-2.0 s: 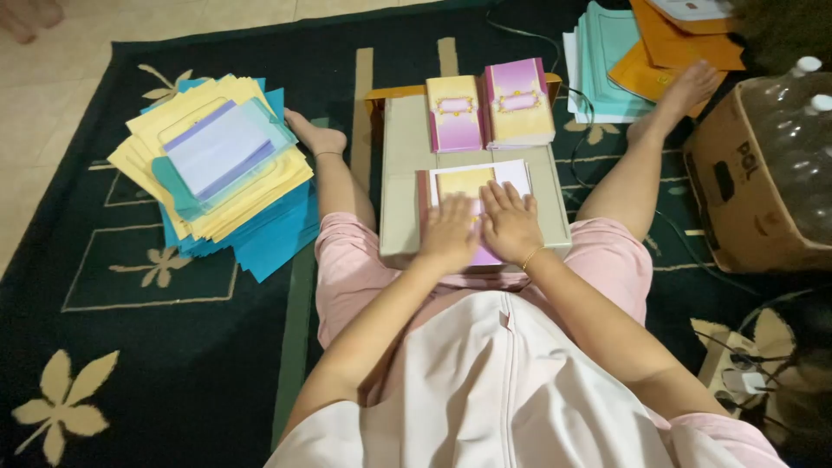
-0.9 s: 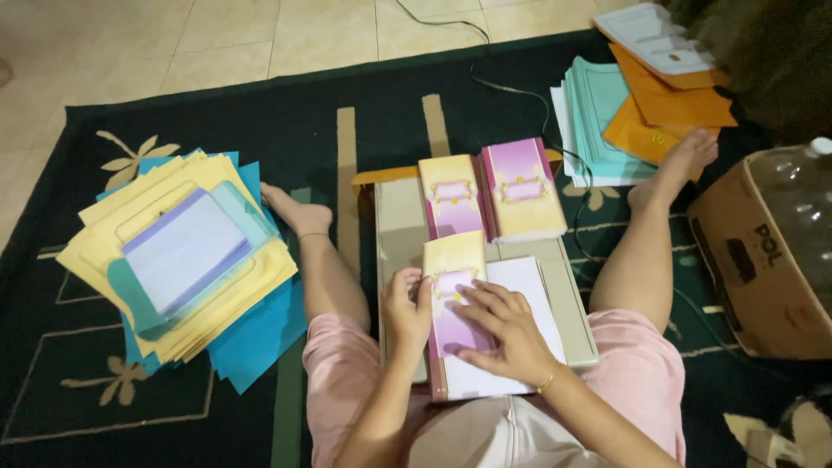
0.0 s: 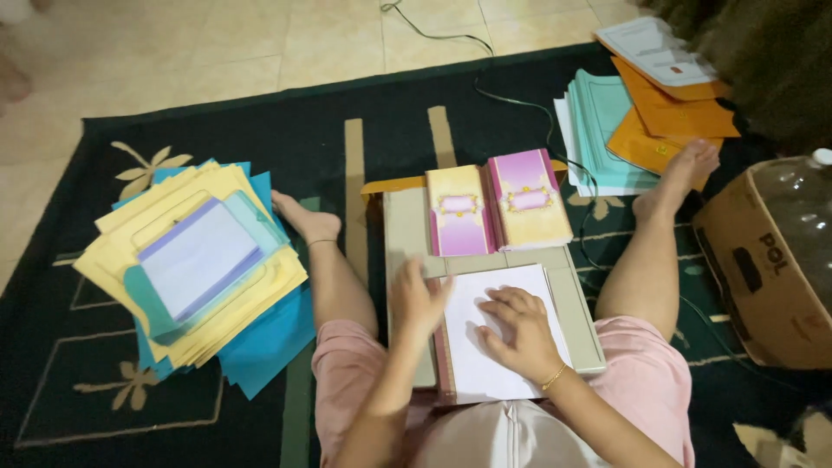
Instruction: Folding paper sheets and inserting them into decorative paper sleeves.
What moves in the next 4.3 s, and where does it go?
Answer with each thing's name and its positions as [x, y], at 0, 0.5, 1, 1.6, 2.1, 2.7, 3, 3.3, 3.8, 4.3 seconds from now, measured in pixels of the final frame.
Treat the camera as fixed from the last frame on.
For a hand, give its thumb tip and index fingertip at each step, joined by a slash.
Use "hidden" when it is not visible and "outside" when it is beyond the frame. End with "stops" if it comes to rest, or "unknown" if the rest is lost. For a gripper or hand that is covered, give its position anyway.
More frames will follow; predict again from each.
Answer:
left hand: [453, 278]/[424, 262] [473, 330]/[455, 305] [464, 330]/[445, 299] stops
right hand: [478, 332]/[478, 310] [490, 333]/[487, 306] [476, 331]/[472, 296] [475, 344]/[472, 307] [509, 364]/[510, 321] [517, 344]/[524, 306] [473, 330]/[469, 294] [516, 315]/[526, 283] [479, 302]/[479, 269] [475, 352]/[468, 313]

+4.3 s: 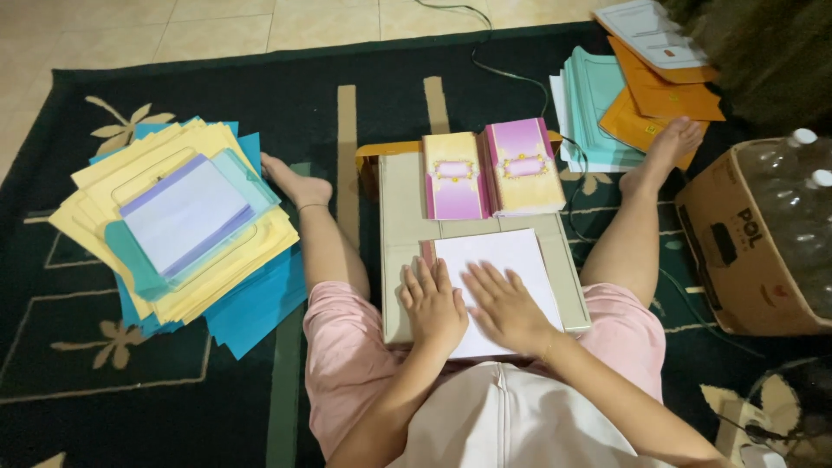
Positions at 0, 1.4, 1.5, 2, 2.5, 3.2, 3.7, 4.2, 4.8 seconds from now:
left hand: [459, 292]/[440, 262] [482, 273]/[468, 241] [482, 273]/[468, 242] [471, 260]/[465, 227] [474, 266]/[462, 232] [503, 306]/[501, 265] [460, 280]/[442, 247] stops
right hand: [470, 309]/[465, 273] [505, 302]/[507, 267] [505, 278]/[507, 246] [499, 274]/[504, 245] [502, 277]/[503, 244] [508, 282]/[501, 247] [476, 297]/[473, 258] [513, 301]/[520, 267] [509, 293]/[520, 260]

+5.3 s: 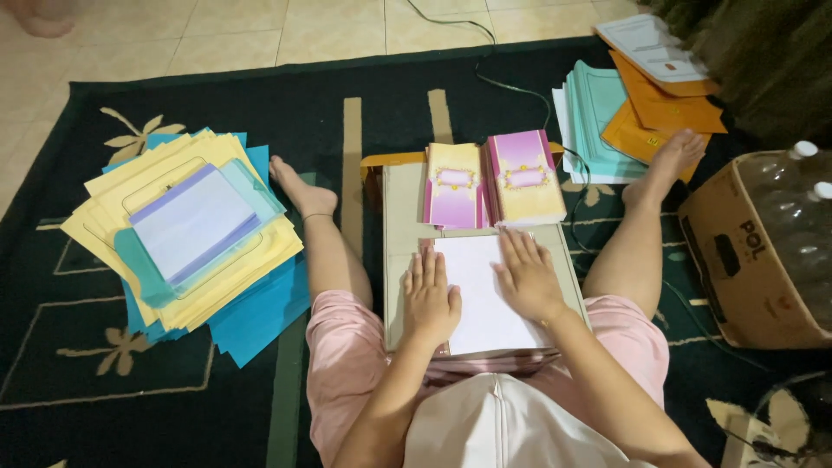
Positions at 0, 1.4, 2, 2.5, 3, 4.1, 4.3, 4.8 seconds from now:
white-backed pink and yellow paper sheet: [491, 291] [491, 291] [491, 291] [494, 285] [476, 288] [472, 273] [461, 275] [496, 282]
right hand: [496, 262]/[503, 236] [507, 271]/[513, 243] [492, 261]/[500, 234] [530, 303]/[549, 279] [463, 252]/[470, 223] [468, 257]/[482, 221] [499, 248]/[501, 218] [544, 270]/[539, 222]

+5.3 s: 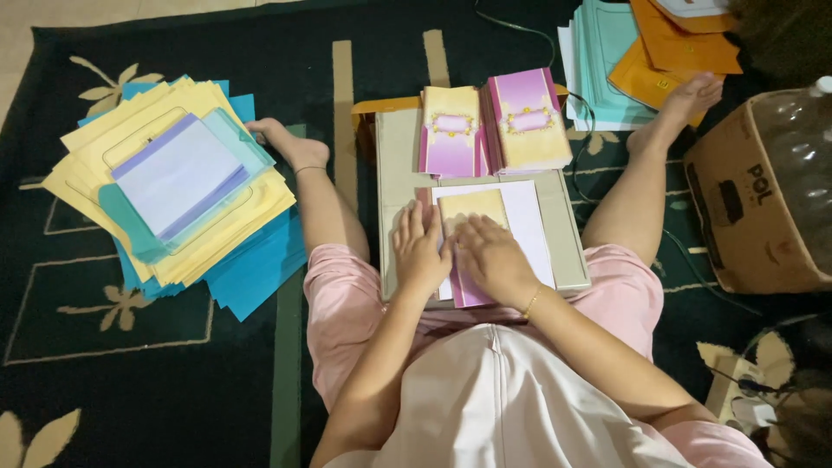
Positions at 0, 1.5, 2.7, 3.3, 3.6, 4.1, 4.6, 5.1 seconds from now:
white-backed pink and yellow paper sheet: [478, 247] [476, 247] [444, 249] [455, 138] stops
left hand: [454, 240]/[437, 209] [469, 243]/[453, 209] [421, 258]/[410, 252] [432, 147]/[421, 150] [440, 144]/[416, 141] [465, 261]/[438, 226] [466, 265]/[436, 228] [457, 260]/[437, 229]
right hand: [465, 252]/[460, 226] [484, 232]/[491, 203] [493, 238]/[488, 212] [492, 232]/[488, 218] [490, 231]/[485, 219] [491, 236]/[487, 220] [469, 254]/[471, 223] [486, 286]/[481, 247]

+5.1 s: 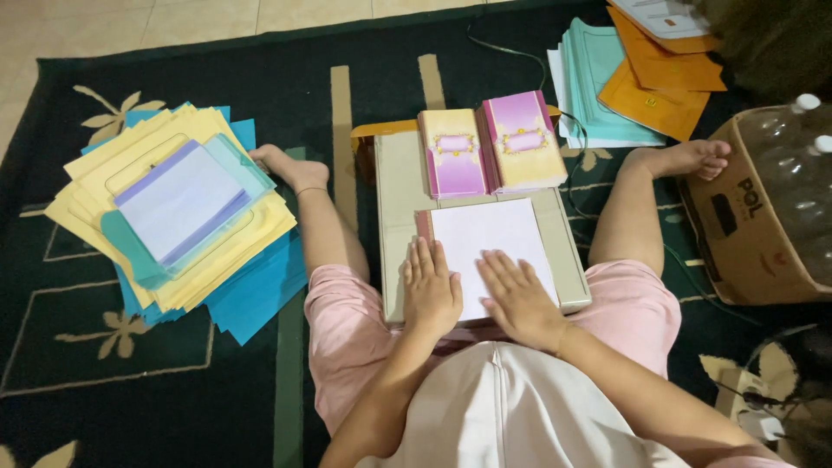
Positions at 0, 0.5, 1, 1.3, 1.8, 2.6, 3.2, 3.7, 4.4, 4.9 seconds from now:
left hand: [456, 275]/[435, 244] [455, 276]/[436, 245] [454, 274]/[433, 242] [454, 276]/[434, 243] [453, 274]/[433, 241] [472, 270]/[456, 237] [481, 283]/[478, 245] [484, 282]/[479, 243] [445, 235]/[427, 204] [454, 239]/[436, 209]
right hand: [485, 300]/[479, 261] [492, 247]/[500, 218] [477, 234]/[481, 204] [482, 286]/[483, 250] [503, 253]/[515, 224] [491, 252]/[501, 224] stops

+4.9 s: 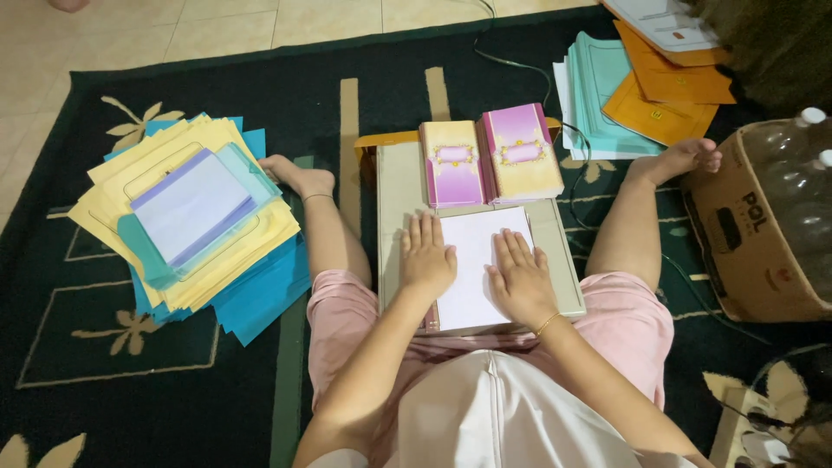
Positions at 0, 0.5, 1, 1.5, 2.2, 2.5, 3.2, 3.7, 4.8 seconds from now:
left hand: [450, 248]/[434, 219] [443, 244]/[426, 216] [462, 275]/[432, 243] [460, 293]/[436, 248] [454, 284]/[440, 252] [449, 281]/[438, 251] [448, 278]/[439, 249] [450, 282]/[439, 250] [454, 258]/[444, 229]
right hand: [489, 267]/[498, 237] [491, 267]/[497, 238] [487, 267]/[521, 232] [512, 266]/[528, 235] [460, 281]/[466, 251] [455, 242]/[462, 214] [459, 257]/[465, 228] [458, 246]/[467, 218] [459, 249]/[468, 221]

